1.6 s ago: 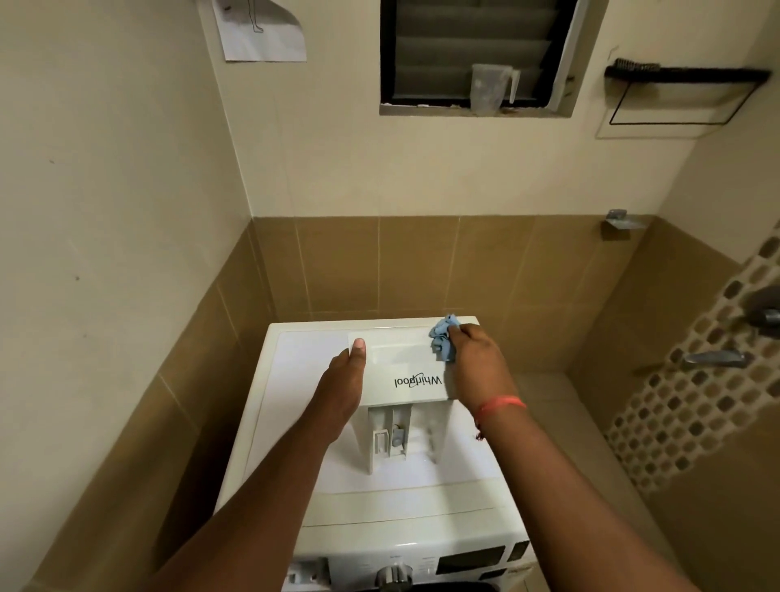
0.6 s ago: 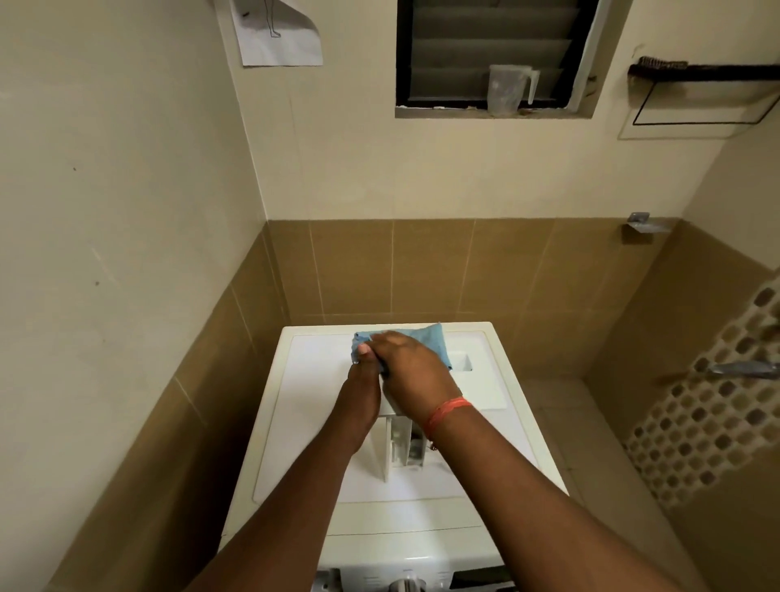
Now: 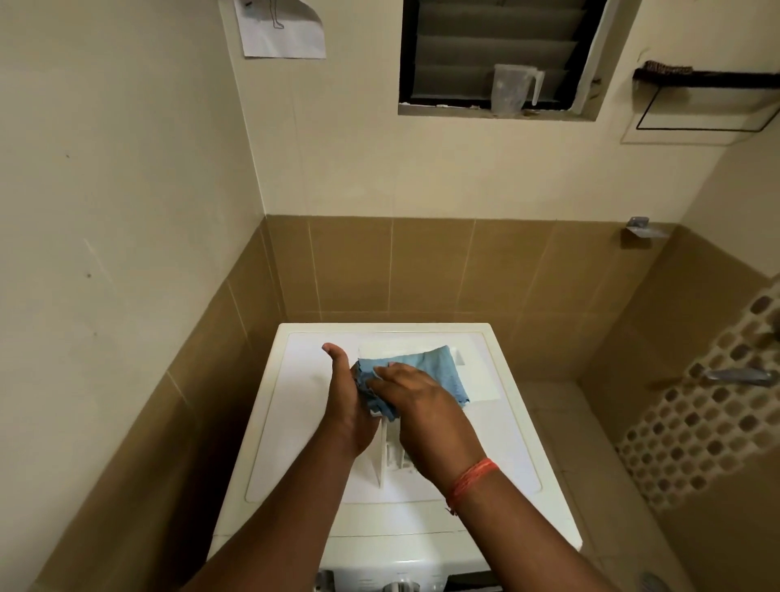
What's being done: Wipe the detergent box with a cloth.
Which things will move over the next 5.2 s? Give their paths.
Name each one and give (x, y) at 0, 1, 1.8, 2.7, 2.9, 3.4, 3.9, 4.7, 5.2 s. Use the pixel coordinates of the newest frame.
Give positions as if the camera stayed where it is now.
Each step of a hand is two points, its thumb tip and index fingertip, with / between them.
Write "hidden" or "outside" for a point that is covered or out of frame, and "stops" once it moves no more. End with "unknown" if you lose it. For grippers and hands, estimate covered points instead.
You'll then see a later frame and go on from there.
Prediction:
white detergent drawer: (414, 403) (414, 395) (422, 388) (433, 411) (432, 404) (442, 403) (439, 401) (432, 381) (435, 394)
blue cloth: (414, 373) (466, 367) (428, 388) (418, 383) (443, 364) (465, 356) (506, 364) (408, 441) (522, 375)
left hand: (330, 344)/(388, 359) (370, 346)/(384, 357) (373, 347)/(366, 356) (390, 353)/(384, 366) (392, 355)/(390, 373) (393, 362)/(392, 378) (384, 355)/(376, 359) (376, 349)/(377, 362) (383, 354)/(377, 358)
right hand: (400, 407)/(366, 375) (499, 403)/(462, 363) (439, 418)/(402, 388) (425, 380)/(410, 384) (456, 360)/(447, 352) (481, 345)/(475, 343) (528, 375)/(508, 354) (406, 436)/(400, 430) (533, 364)/(523, 358)

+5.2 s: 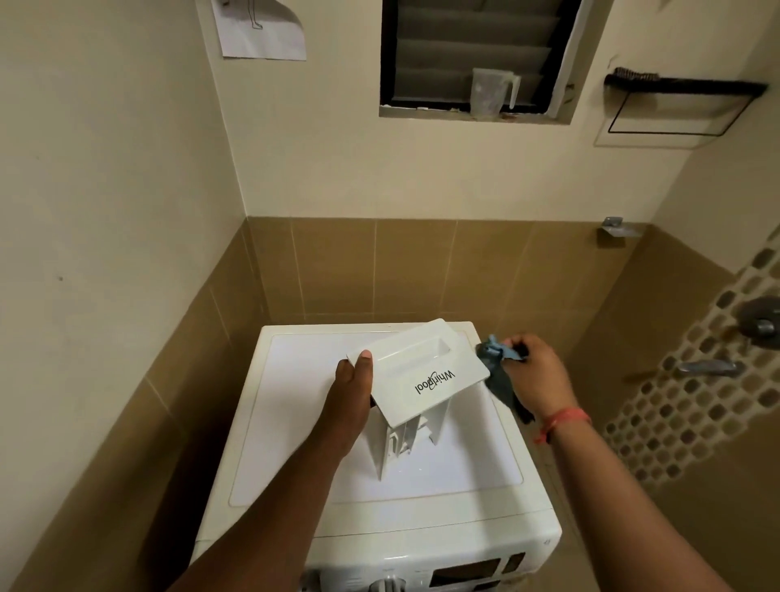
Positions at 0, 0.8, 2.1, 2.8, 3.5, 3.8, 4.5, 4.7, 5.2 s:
white detergent drawer: (417, 391) (418, 398) (386, 400) (386, 434) (412, 442) (408, 446) (408, 439) (408, 437) (402, 436)
blue cloth: (501, 370) (448, 324) (458, 431) (426, 474) (360, 396) (347, 409) (349, 413) (348, 410) (357, 467)
left hand: (365, 352)/(360, 357) (374, 357)/(369, 363) (325, 380)/(338, 378) (321, 480)/(356, 504) (340, 438)/(315, 404) (345, 426)/(325, 397) (343, 418)/(330, 397) stops
right hand: (511, 359)/(501, 353) (422, 330)/(405, 330) (472, 421)/(453, 398) (438, 470)/(425, 442) (364, 400)/(358, 386) (337, 431)/(339, 416) (342, 416)/(341, 413) (337, 429)/(336, 409) (346, 486)/(337, 472)

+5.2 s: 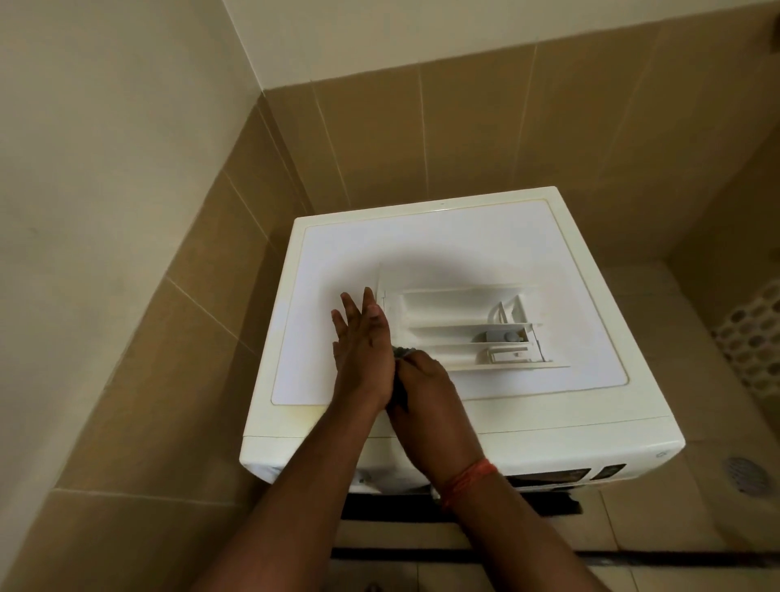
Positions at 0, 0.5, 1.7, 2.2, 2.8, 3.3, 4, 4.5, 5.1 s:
white detergent drawer: (457, 328) (457, 326) (463, 328) (459, 328) (459, 326) (457, 325) (437, 324) (447, 320) (451, 320)
blue cloth: (400, 366) (385, 413) (374, 420) (385, 414) (366, 416) (400, 423) (438, 352) (439, 346) (411, 351)
left hand: (371, 308)/(363, 284) (376, 284)/(357, 283) (380, 284)/(365, 282) stops
right hand: (387, 388)/(376, 372) (393, 405)/(388, 394) (388, 396)/(371, 370) (404, 403)/(395, 394) (386, 393)/(393, 383) (416, 399)/(407, 396) (454, 379)/(428, 355) (451, 367)/(432, 357) (444, 377)/(408, 354)

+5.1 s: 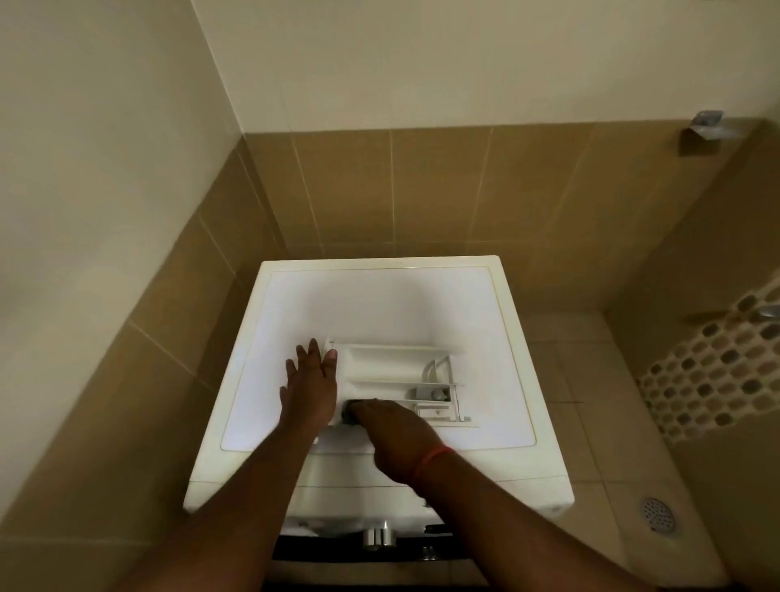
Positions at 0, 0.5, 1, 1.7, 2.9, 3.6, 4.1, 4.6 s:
blue cloth: (351, 413) (353, 410) (385, 378) (350, 391) (348, 390) (360, 392) (423, 386) (416, 394)
left hand: (328, 352)/(310, 340) (331, 352)/(314, 342) (331, 352)/(316, 343) (331, 352)/(320, 342) (329, 351)/(318, 343) (339, 355)/(321, 341) (343, 357)/(328, 344) (342, 356)/(327, 344)
right hand: (377, 438)/(349, 414) (391, 436)/(353, 412) (392, 406)/(378, 378) (359, 406)/(348, 392) (361, 405)/(358, 396) (375, 410)/(376, 396) (442, 392)/(428, 395) (426, 412)/(410, 402)

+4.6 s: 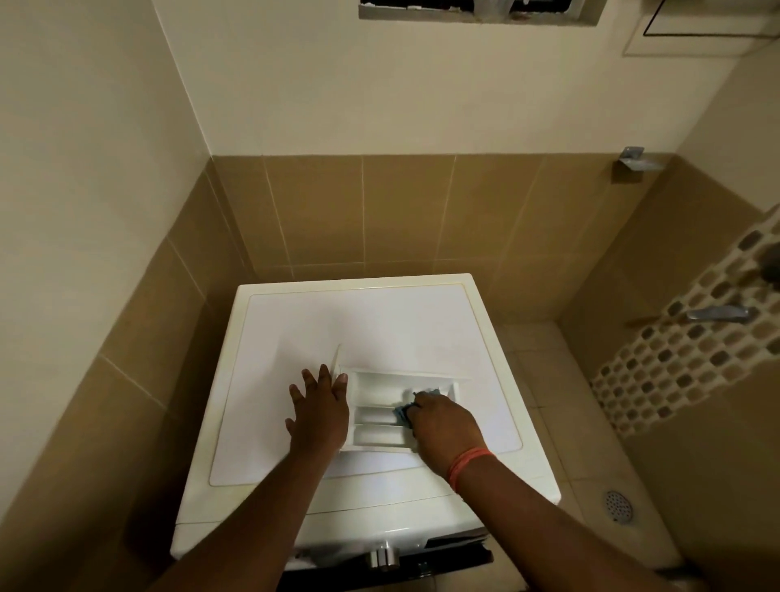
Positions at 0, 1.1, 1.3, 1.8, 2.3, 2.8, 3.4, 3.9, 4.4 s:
blue cloth: (413, 409) (447, 431) (457, 392) (448, 384) (387, 392) (363, 389) (364, 395) (383, 396) (399, 395)
right hand: (424, 425)/(408, 417) (464, 438)/(449, 428) (477, 394)/(462, 384) (461, 404)/(448, 378) (393, 398)/(391, 391) (375, 408)/(361, 405) (383, 411)/(363, 400) (402, 411)/(387, 405) (412, 403)/(397, 397)

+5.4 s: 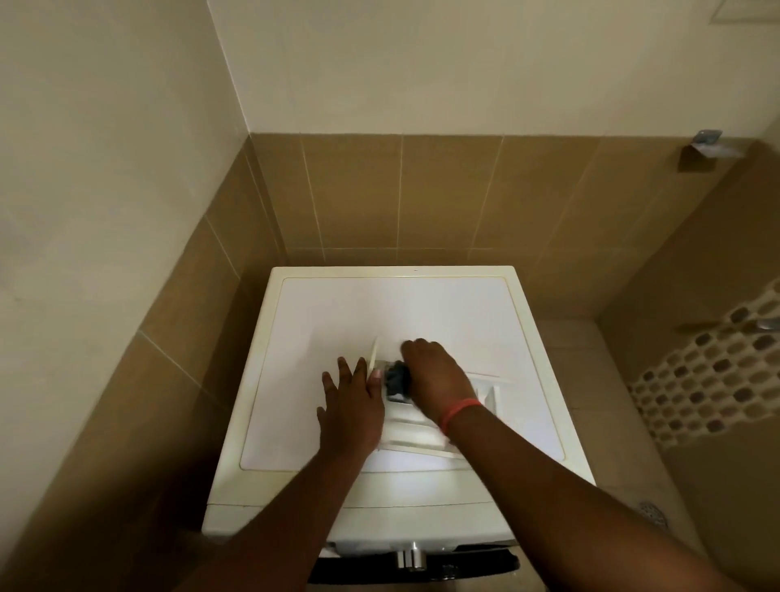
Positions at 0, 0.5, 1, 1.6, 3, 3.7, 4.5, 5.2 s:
blue cloth: (397, 380) (498, 361) (381, 367) (383, 359) (379, 351) (368, 472) (367, 475) (490, 414)
left hand: (374, 372)/(359, 357) (371, 370)/(358, 357) (369, 367)/(357, 356) (364, 367)/(357, 356) (355, 360)/(342, 354) (369, 363)/(355, 352) (377, 367)/(359, 356) (386, 375)/(361, 345)
right hand: (409, 374)/(408, 361) (515, 372)/(510, 360) (389, 366)/(380, 362) (377, 371)/(374, 375) (377, 352)/(374, 343) (367, 465)/(369, 453) (373, 464)/(373, 452) (511, 408)/(497, 409)

